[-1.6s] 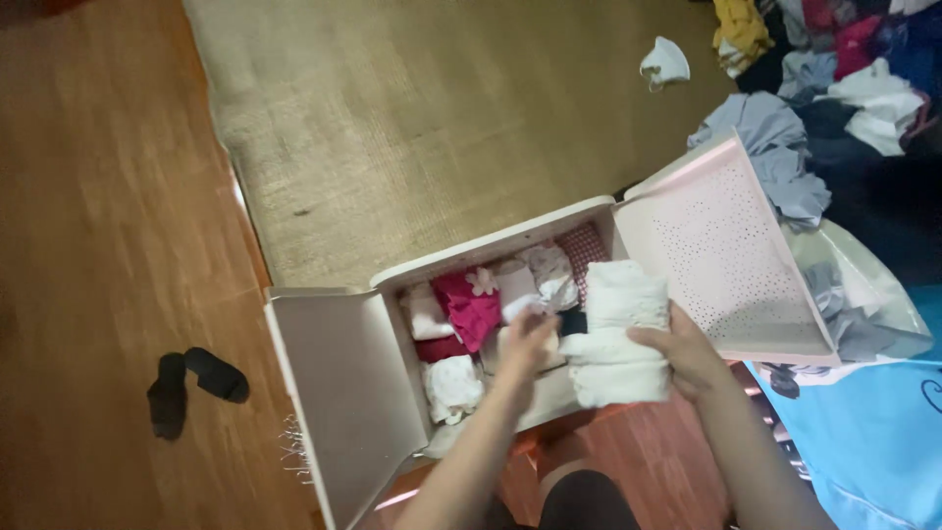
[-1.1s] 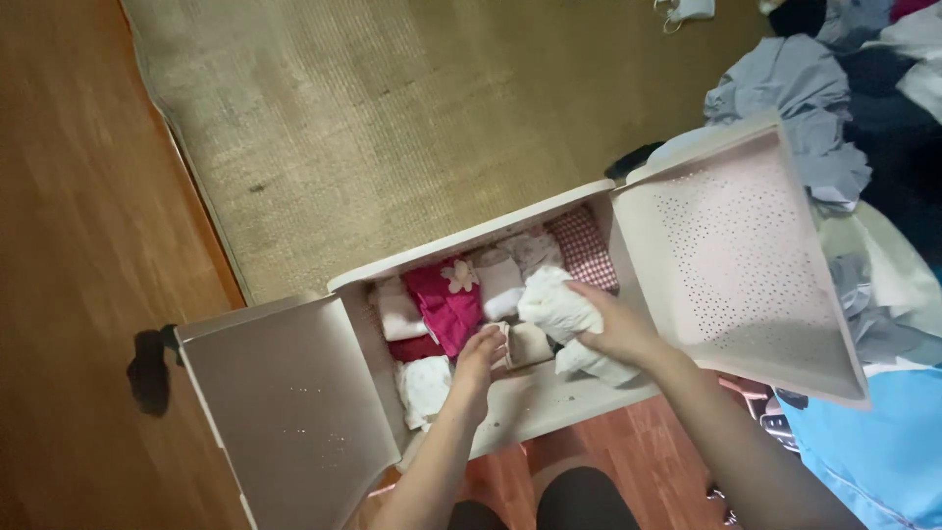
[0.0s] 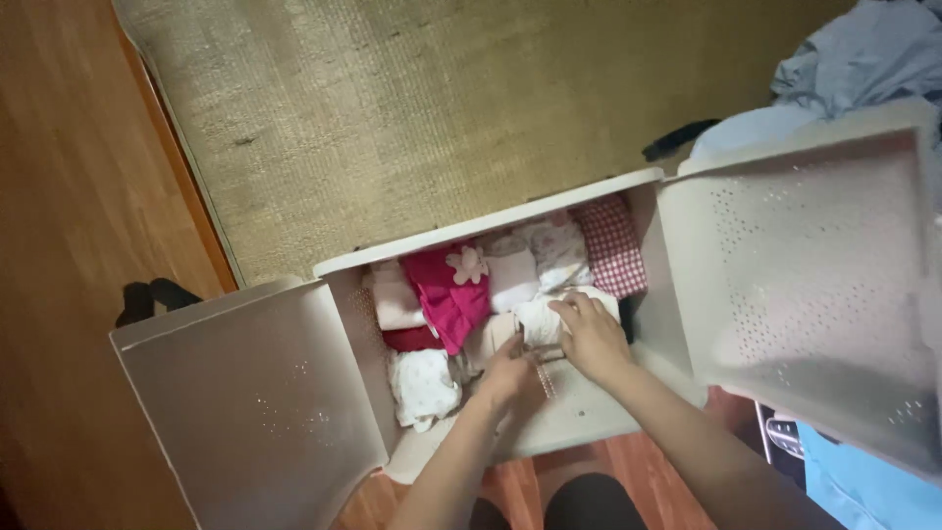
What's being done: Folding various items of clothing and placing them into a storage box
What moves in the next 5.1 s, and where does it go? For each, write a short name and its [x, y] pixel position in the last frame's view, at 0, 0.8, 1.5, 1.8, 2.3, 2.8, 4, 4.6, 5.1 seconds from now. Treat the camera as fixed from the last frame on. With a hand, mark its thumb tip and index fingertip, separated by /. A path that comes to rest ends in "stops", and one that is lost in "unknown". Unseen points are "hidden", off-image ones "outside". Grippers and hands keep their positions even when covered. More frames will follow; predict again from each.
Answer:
folded white garment: [567, 317] [529, 313] [529, 313] hidden hidden hidden hidden hidden hidden
left hand: [534, 357]/[527, 336] [672, 423]/[676, 403] outside outside unknown
right hand: [565, 333]/[553, 304] [686, 474]/[710, 446] outside outside unknown

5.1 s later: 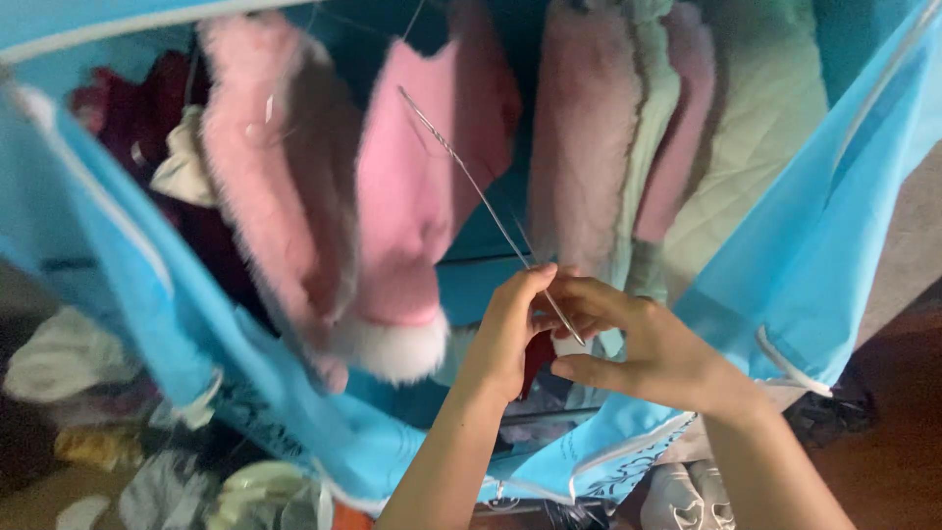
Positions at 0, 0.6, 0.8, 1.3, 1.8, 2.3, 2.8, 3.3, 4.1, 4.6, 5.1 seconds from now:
silver wire hanger: [493, 213] [392, 425] [365, 414] [322, 298] [251, 275] [217, 262] [248, 265] [266, 268] [388, 232] [440, 241] [486, 242]
pale pink fluffy jacket: [277, 184] [277, 184] [277, 184] [277, 184] [277, 184] [251, 165] [253, 160] [259, 175] [426, 159] [446, 165] [429, 122]
pink top with white fur cuffs: [419, 191] [419, 191] [419, 191] [419, 191] [384, 143] [363, 133] [373, 135] [367, 132] [467, 134] [486, 110] [458, 85]
red plaid garment: [96, 106] [96, 106] [96, 106] [96, 106] [96, 106] [96, 106] [96, 106] [96, 106] [317, 84] [344, 105] [331, 137]
dark red dress with cream cuffs: [177, 162] [177, 162] [177, 162] [177, 162] [177, 162] [177, 162] [162, 153] [191, 150] [395, 114] [417, 127] [391, 130]
left hand: [542, 272]/[573, 278] [411, 410]/[424, 467] [300, 363]/[325, 443] [137, 280]/[105, 247] [108, 248]/[112, 235] [136, 212]/[74, 199] [192, 173]/[134, 156] [184, 130]/[167, 113] [390, 120]/[362, 91] [436, 120]/[377, 89] [483, 154]/[491, 145]
right hand: [562, 372]/[551, 285] [485, 465]/[429, 358] [403, 371]/[375, 335] [292, 287]/[280, 261] [211, 251]/[180, 235] [186, 226]/[162, 191] [214, 212]/[213, 126] [249, 194]/[239, 125] [410, 176]/[421, 104] [463, 188]/[470, 113] [501, 189]/[484, 174]

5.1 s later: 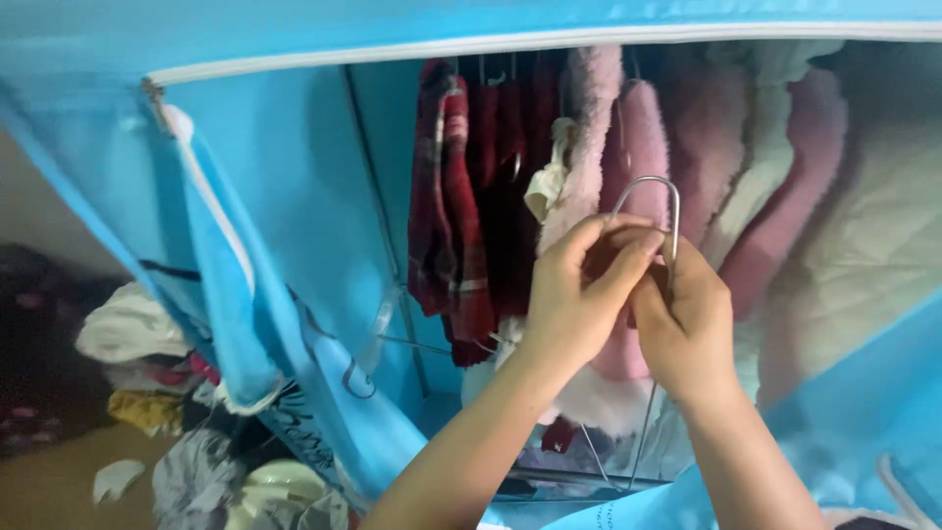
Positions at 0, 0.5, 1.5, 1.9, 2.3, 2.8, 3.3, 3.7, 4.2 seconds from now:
silver wire hanger: [633, 353] [807, 348] outside outside outside outside outside outside hidden
cream quilted jacket: [868, 236] [909, 213] [799, 257] [766, 260] [747, 254] [519, 361] stops
left hand: [650, 243]/[654, 229] [815, 234]/[826, 239] [744, 201]/[769, 195] [724, 206]/[744, 196] [662, 222]/[680, 217] [324, 377]/[360, 349] outside outside outside
right hand: [643, 274]/[625, 251] [902, 268]/outside [804, 248]/[847, 175] [777, 259]/[807, 185] [717, 272]/[778, 194] [537, 417]/[522, 384] outside outside unknown

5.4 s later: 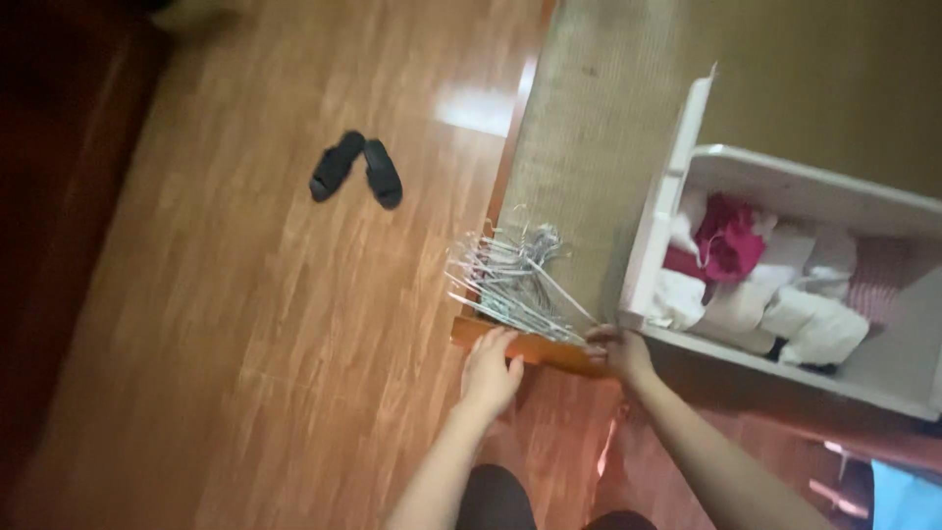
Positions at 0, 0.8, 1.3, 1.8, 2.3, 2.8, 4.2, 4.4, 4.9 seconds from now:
silver wire hanger: [545, 302] [517, 288] [517, 288] hidden hidden hidden hidden hidden hidden
left hand: [519, 361]/[513, 335] [533, 347]/[531, 325] [615, 384]/[618, 359] outside unknown
right hand: [603, 341]/[588, 336] [612, 352]/[617, 338] [666, 412]/[663, 389] outside outside unknown

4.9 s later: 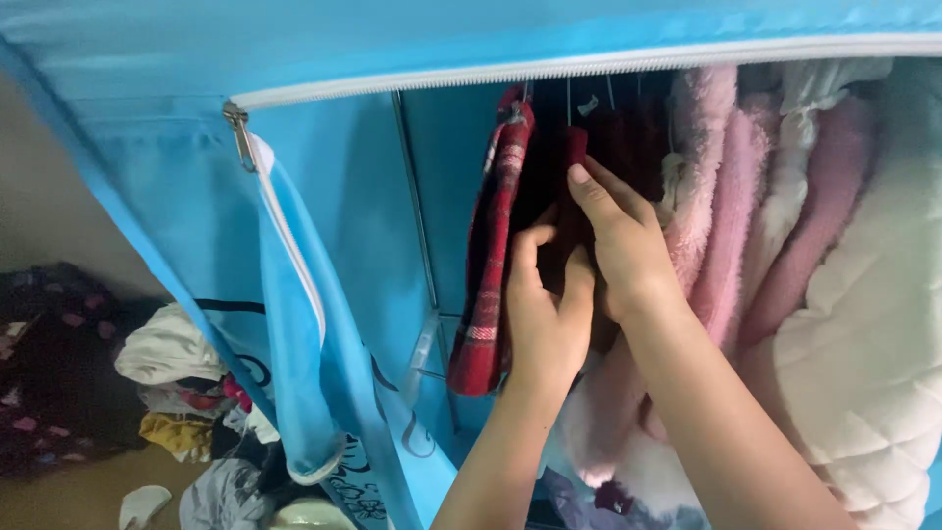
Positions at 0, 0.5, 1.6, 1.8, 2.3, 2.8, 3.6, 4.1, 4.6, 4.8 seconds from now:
silver wire hanger: [570, 118] [565, 123] [565, 174] [559, 208] [494, 349] [479, 491] outside outside outside hidden
maroon shorts with white lace trim: [567, 213] [563, 222] [565, 284] [564, 318] outside outside outside outside outside outside
left hand: [583, 253]/[562, 224] [568, 215]/[550, 182] [564, 297]/[551, 255] [558, 327]/[544, 282] [490, 357]/[466, 301] [428, 450]/[444, 440] outside outside outside unknown
right hand: [581, 173]/[579, 156] [560, 175]/[564, 148] [569, 259]/[562, 212] [579, 300]/[573, 245] outside/[539, 410] outside outside outside outside unknown

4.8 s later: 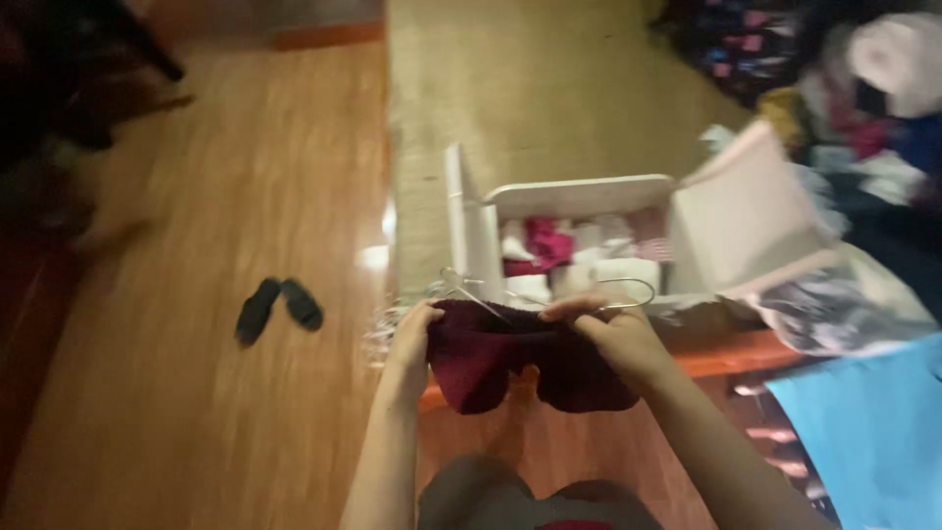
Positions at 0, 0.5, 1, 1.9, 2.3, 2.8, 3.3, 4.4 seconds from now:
silver wire hanger: [537, 305] [466, 239] [432, 265] [414, 260] hidden hidden hidden hidden
maroon shorts with white lace trim: [523, 353] [409, 355] [371, 352] [382, 333] [373, 341] [378, 312] [358, 322] [388, 320]
left hand: [439, 312]/[451, 303] [368, 350]/[372, 343] [349, 364]/[346, 365] [361, 347]/[361, 349] [320, 339]/[324, 336] [312, 367]/[286, 364] [291, 369]/[242, 369] [374, 322]/[315, 299]
right hand: [576, 326]/[552, 322] [456, 245]/[441, 238] [433, 262]/[422, 259] [426, 260]/[424, 221] [401, 291]/[373, 282] [355, 250]/[338, 246] [387, 271]/[362, 275] [349, 292]/[298, 268]

